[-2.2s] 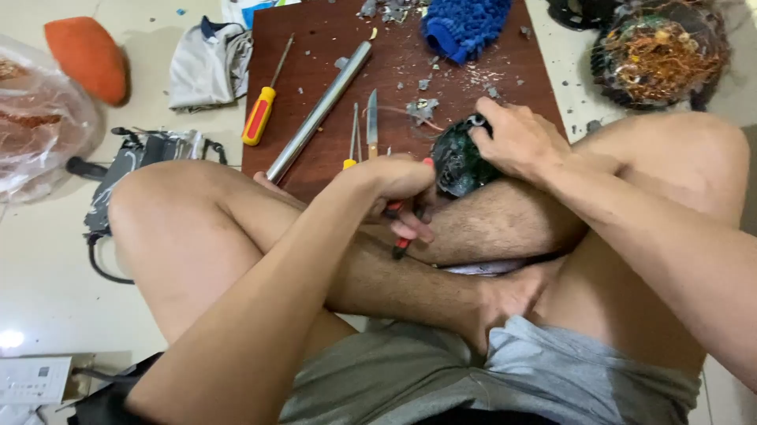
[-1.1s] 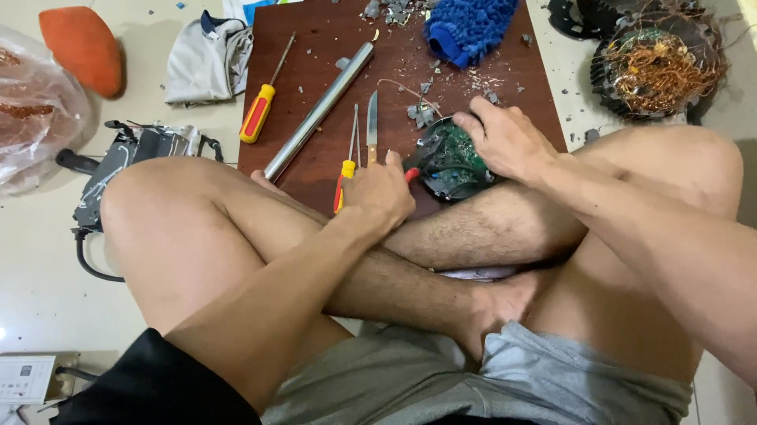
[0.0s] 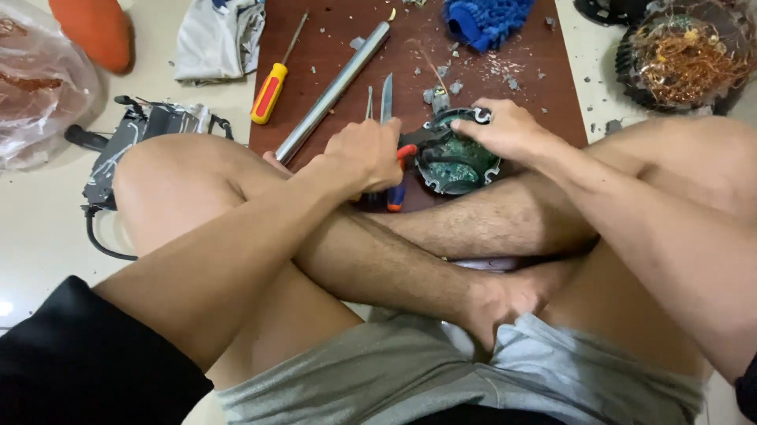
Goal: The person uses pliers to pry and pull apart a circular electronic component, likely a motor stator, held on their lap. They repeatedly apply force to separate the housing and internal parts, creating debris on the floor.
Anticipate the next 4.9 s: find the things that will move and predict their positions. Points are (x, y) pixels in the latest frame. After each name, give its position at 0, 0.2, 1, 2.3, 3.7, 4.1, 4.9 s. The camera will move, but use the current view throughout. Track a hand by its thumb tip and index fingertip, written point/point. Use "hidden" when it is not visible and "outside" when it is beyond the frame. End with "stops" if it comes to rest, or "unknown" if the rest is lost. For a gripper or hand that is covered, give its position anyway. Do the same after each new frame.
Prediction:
red and black pliers: (406, 145) (403, 148) (406, 145) hidden (405, 182) hidden hidden
left hand: (389, 163)/(387, 145) (385, 168)/(384, 147) (394, 164)/(392, 138) (414, 158)/(421, 171) (417, 167)/(407, 158) (415, 141)/(410, 149) (432, 165)/(424, 160)
right hand: (456, 124)/(472, 113) (462, 122)/(464, 111) (467, 126)/(472, 119) (472, 119)/(477, 110) (477, 120)/(484, 109) stops

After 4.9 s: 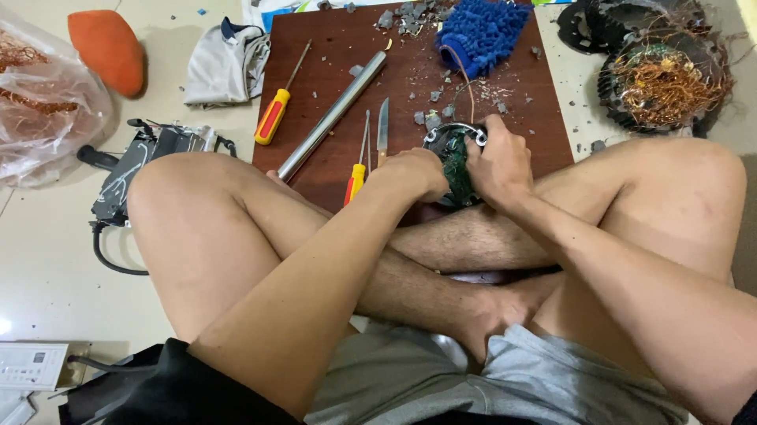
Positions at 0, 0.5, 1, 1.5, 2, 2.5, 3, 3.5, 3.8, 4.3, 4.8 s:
red and black pliers: hidden (424, 213) (448, 167) (431, 213) (442, 207) (411, 216) (428, 201) (446, 185) (440, 199) (414, 214) (432, 190)
round black housing with green circuit board: (458, 163) (460, 160) (463, 145) (460, 156) (455, 161) (450, 165) (448, 165) (450, 152) stops
left hand: (424, 185)/(417, 180) (467, 188)/(440, 191) (445, 117)/(452, 127) (452, 198)/(453, 202) (451, 204)/(453, 194) (431, 205)/(431, 200) (430, 179)/(417, 183) (456, 145)/(460, 154) (463, 183)/(458, 197) (442, 198)/(432, 203) (442, 152)/(448, 163)
right hand: (470, 142)/(475, 132) (475, 140)/(480, 126) (474, 139)/(484, 130) (477, 136)/(494, 126) (471, 151)/(483, 134) (463, 143)/(451, 121) (465, 143)/(451, 120) (471, 140)/(461, 117) stops

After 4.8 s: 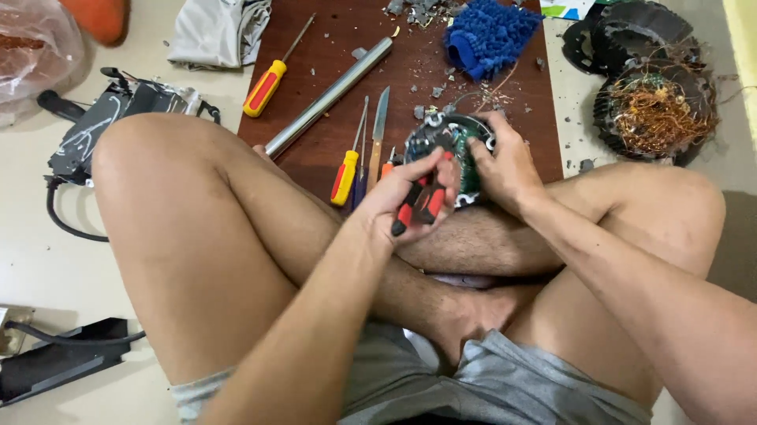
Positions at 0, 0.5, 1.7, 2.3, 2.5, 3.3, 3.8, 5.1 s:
red and black pliers: (428, 189) (407, 195) (417, 211) (415, 172) (412, 167) (423, 168) (445, 189) (418, 178)
left hand: (443, 151)/(448, 163) (420, 192)/(410, 190) (464, 204)/(416, 168) (407, 214)/(388, 177) (400, 201)/(389, 169) (419, 178)/(406, 177) (470, 186)/(460, 188) (413, 208)/(398, 205)

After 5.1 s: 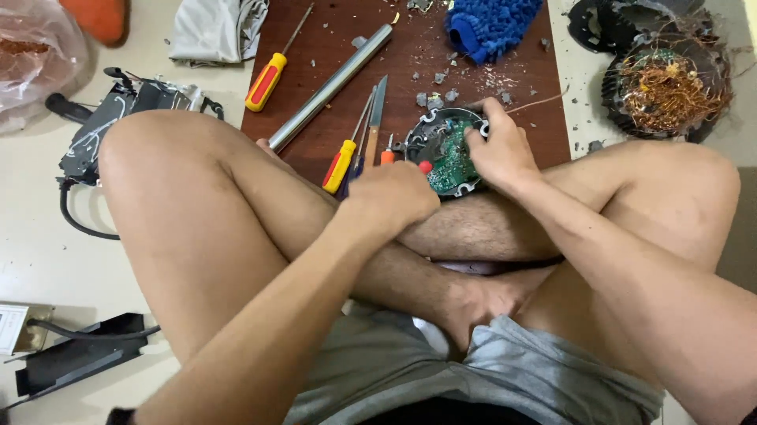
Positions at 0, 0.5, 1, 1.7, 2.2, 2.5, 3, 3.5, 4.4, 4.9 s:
red and black pliers: (421, 165) (409, 148) (390, 148) (397, 183) (399, 187) (377, 161) (365, 156) (388, 142) (369, 188) (374, 185)
round black housing with green circuit board: (448, 151) (456, 151) (451, 151) (447, 151) (441, 155) (432, 158) (430, 155) (435, 149) (442, 152) (445, 143)
left hand: (417, 196)/(402, 193) (414, 151)/(397, 138) (407, 151)/(397, 128) (424, 168)/(429, 163) (422, 187)/(420, 188) (392, 151)/(392, 149) (381, 149)/(373, 140) (392, 154)/(386, 140) (399, 165)/(394, 186) (414, 160)/(407, 171)
right hand: (466, 132)/(463, 111) (471, 140)/(464, 115) (473, 139)/(461, 110) (465, 144)/(450, 110) (455, 136)/(451, 110) (436, 141)/(450, 121) (444, 135)/(440, 122) (432, 147)/(444, 131) (434, 145)/(437, 133) (440, 142)/(440, 131)

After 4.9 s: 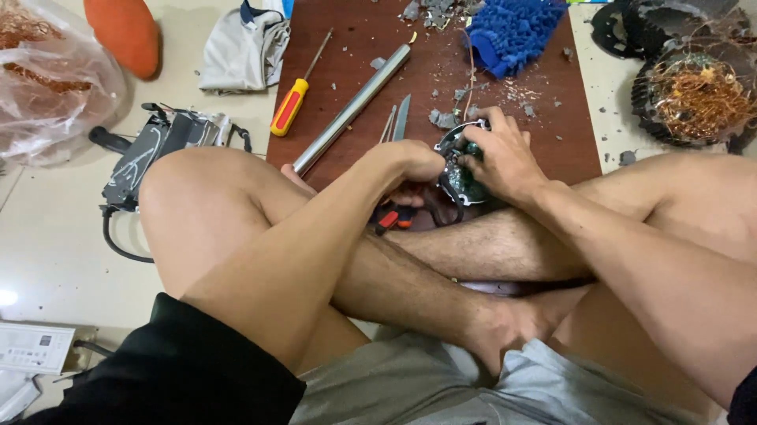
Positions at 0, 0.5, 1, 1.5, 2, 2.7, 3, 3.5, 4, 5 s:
red and black pliers: (399, 207) (424, 201) (405, 185) (386, 192) (386, 201) (443, 219) (441, 216) (447, 175) (439, 175) (429, 183)
round black housing with green circuit board: (470, 163) (470, 167) (459, 179) (462, 180) (479, 169) (502, 140) (494, 143) (504, 141) (498, 153) (494, 158)
left hand: (439, 181)/(432, 192) (445, 180)/(446, 188) (399, 178)/(392, 174) (416, 187)/(401, 186) (426, 189)/(421, 205) (481, 191)/(469, 209) (480, 212)/(459, 229) (436, 182)/(429, 188) (416, 181)/(414, 181) (415, 184)/(417, 182)
right hand: (465, 162)/(465, 151) (487, 153)/(465, 143) (455, 154)/(460, 141) (459, 168)/(460, 134) (468, 158)/(458, 127) (527, 89)/(551, 94) (520, 94)/(531, 111) (532, 96)/(543, 117) (509, 116)/(531, 139) (507, 116)/(530, 127)

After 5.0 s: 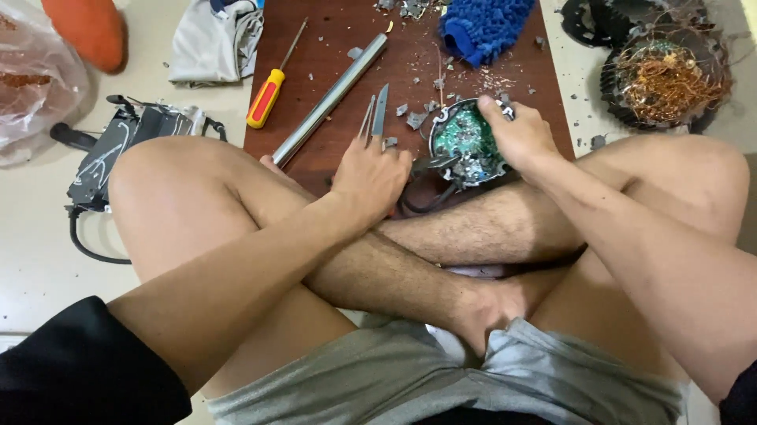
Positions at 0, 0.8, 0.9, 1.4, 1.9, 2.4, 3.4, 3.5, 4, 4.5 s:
red and black pliers: (408, 169) (395, 177) (396, 174) (406, 159) (392, 174) (385, 180) (409, 152) (411, 154) (376, 150) (389, 163)
round black housing with green circuit board: (471, 143) (474, 132) (476, 132) (475, 132) (462, 134) (452, 131) (484, 133) (484, 134) (473, 146) (464, 150)
left hand: (394, 171)/(396, 169) (382, 193)/(383, 179) (384, 187)/(384, 173) (400, 175)/(392, 173) (406, 167)/(396, 182) (414, 182)/(401, 189) (401, 165)/(394, 155) (402, 169)/(396, 157) (381, 163)/(365, 153) (381, 168)/(383, 151)
right hand: (481, 100)/(504, 112) (442, 144)/(505, 83) (455, 149)/(505, 89) (469, 138)/(502, 93) (456, 149)/(478, 93) (461, 136)/(454, 91) (517, 79)/(528, 93) (514, 83)/(515, 99) (498, 97)/(506, 88) (451, 157)/(460, 149)

